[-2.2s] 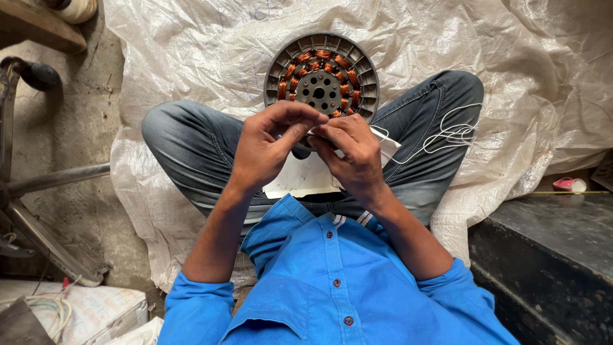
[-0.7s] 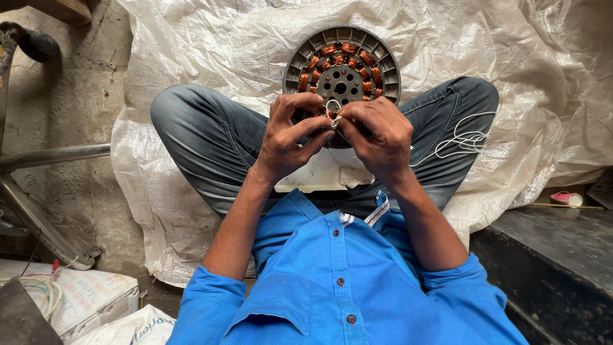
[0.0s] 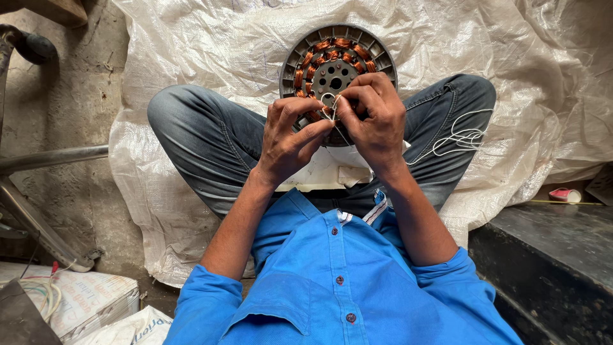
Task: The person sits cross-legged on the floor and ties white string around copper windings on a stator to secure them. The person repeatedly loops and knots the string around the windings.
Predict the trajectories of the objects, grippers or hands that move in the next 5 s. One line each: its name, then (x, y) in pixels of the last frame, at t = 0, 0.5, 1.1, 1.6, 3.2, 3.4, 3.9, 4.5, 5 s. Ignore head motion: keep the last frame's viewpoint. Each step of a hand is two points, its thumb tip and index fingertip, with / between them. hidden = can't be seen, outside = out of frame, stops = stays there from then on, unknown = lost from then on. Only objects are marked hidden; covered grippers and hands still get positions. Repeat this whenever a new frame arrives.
white string: (446, 142) (444, 144) (415, 137) (447, 144) (441, 146) (446, 144) (450, 140) (415, 154) (442, 156)
left hand: (326, 133)/(330, 124) (331, 130)/(332, 119) (332, 128)/(332, 120) (328, 133)/(331, 122) (351, 200)/(358, 190) (354, 211)/(356, 199) (352, 195)/(353, 188) (361, 184)/(363, 167) (340, 183)/(340, 168)
right hand: (339, 99)/(343, 97) (336, 145)/(350, 135) (422, 136)/(430, 135) (341, 154)/(346, 150) (470, 131)/(464, 128) (517, 132)/(528, 134) (487, 139)/(487, 133) (428, 146)/(428, 142) (349, 174)/(342, 161)

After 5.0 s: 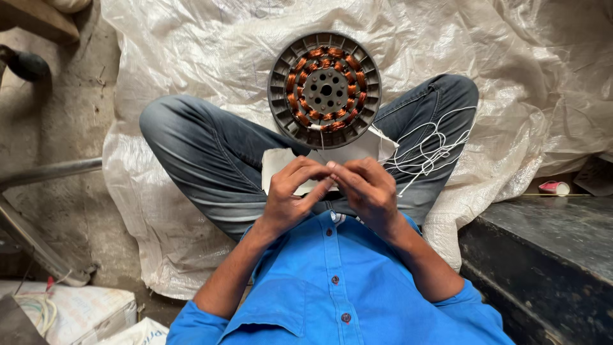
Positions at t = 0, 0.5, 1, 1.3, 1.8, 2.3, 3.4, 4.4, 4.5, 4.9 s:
white string: (426, 153) (425, 152) (425, 147) (426, 147) (421, 148) (422, 146) (410, 151) (409, 159) (406, 161) (347, 170)
left hand: (330, 184)/(329, 170) (325, 174)/(323, 167) (326, 151)/(323, 151) (331, 142)/(317, 141) (321, 142)/(314, 146) (313, 135)/(314, 125) (338, 171)/(334, 164) (337, 182)/(338, 176) (344, 196)/(346, 187) (361, 237)/(365, 235)
right hand: (338, 176)/(331, 162) (341, 174)/(343, 163) (343, 160)/(350, 154) (347, 124)/(352, 121) (338, 115)/(342, 111) (329, 113)/(332, 106) (293, 244)/(289, 238) (296, 247)/(296, 232) (294, 256)/(296, 237) (358, 165)/(360, 143)

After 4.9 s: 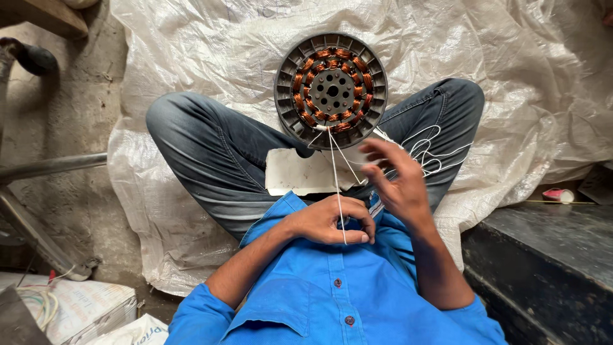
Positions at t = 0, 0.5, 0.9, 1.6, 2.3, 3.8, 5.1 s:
white string: (350, 171) (405, 153) (387, 134) (392, 128) (386, 130) (359, 142) (381, 129)
left hand: (361, 239)/(366, 237) (314, 193)/(324, 191) (291, 192)/(317, 204) (306, 197)/(318, 209) (323, 210)/(332, 218) (341, 228)/(350, 221) (320, 251)/(350, 246)
right hand: (361, 166)/(364, 145) (461, 145)/(452, 152) (564, 114)/(579, 110) (531, 125)/(532, 123) (512, 137)/(481, 137) (364, 144)/(371, 138) (518, 125)/(508, 127)

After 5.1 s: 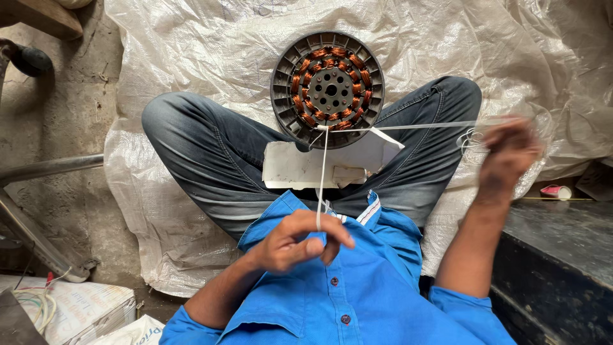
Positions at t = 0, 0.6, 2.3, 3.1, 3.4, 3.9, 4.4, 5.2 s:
white string: (378, 128) (363, 136) (324, 134) (328, 112) (326, 110) (333, 114) (353, 130) (422, 135)
left hand: (317, 252)/(347, 247) (340, 277)/(371, 272) outside (330, 133)/(322, 122) (328, 133)/(322, 123) (330, 138)/(326, 123) (324, 134)/(326, 126) (326, 130)/(326, 121)
right hand: (517, 123)/(507, 126) (373, 139)/(377, 127) (332, 152)/(334, 145) (337, 119)/(338, 114) (331, 110)/(336, 106) (338, 122)/(350, 105) (396, 134)/(400, 134) (342, 148)/(351, 136)

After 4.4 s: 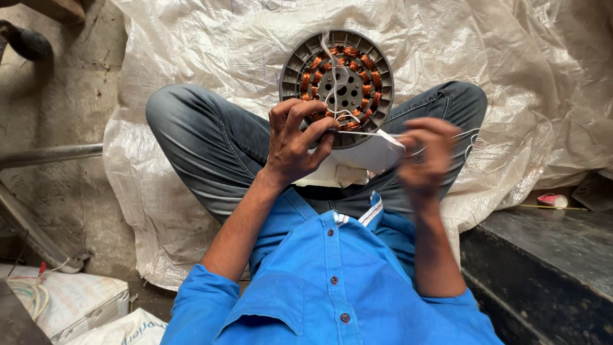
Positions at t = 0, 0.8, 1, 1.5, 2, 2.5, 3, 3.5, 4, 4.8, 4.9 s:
white string: (359, 132) (430, 140) (344, 184) (391, 190) (392, 188) (393, 185) (382, 179) (405, 182) (278, 128) (217, 123) (212, 124)
left hand: (330, 135)/(333, 127) (333, 131)/(334, 122) (332, 132)/(333, 124) (328, 136)/(332, 127) (326, 134)/(330, 126) (332, 172)/(339, 167) (319, 190)/(322, 181) (332, 219)/(343, 181) (141, 118)/(103, 99) (107, 124)/(41, 112) (254, 156)/(224, 127)
right hand: (402, 137)/(406, 138) (348, 149)/(358, 138) (344, 204)/(347, 198) (322, 234)/(319, 227) (326, 236)/(322, 232) (326, 232)/(323, 228) (476, 168)/(468, 176) (331, 209)/(332, 200) (422, 151)/(422, 150) (418, 161)/(419, 156) (375, 176)/(378, 170)

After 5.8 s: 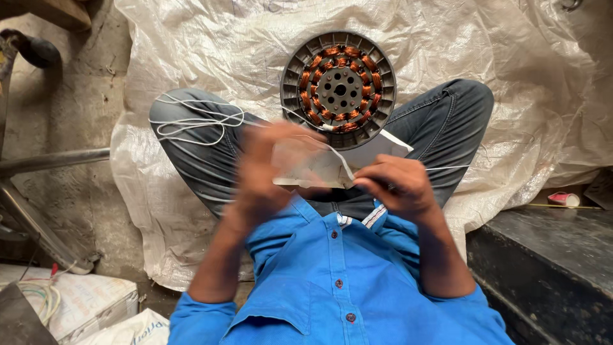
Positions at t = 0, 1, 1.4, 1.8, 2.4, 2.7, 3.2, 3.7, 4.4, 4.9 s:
white string: (206, 125) (200, 133) (195, 136) (193, 141) (191, 145) (192, 143) (196, 134) (200, 132) (205, 130) (210, 128)
left hand: (321, 190)/(310, 149) (202, 209)/(190, 198) (238, 233)/(216, 217) (234, 231)/(215, 220) (234, 228)/(223, 220) (239, 230)/(230, 224) (171, 203)/(167, 202) (291, 173)/(290, 174) (262, 147)/(257, 133) (353, 188)/(357, 173)
right hand: (357, 182)/(361, 175) (457, 214)/(461, 212) (445, 230)/(449, 228) (446, 225)/(450, 223) (451, 184)/(456, 183) (436, 137)/(439, 134) (404, 150)/(405, 146) (376, 167)/(378, 156) (403, 150)/(404, 145) (373, 188)/(372, 170)

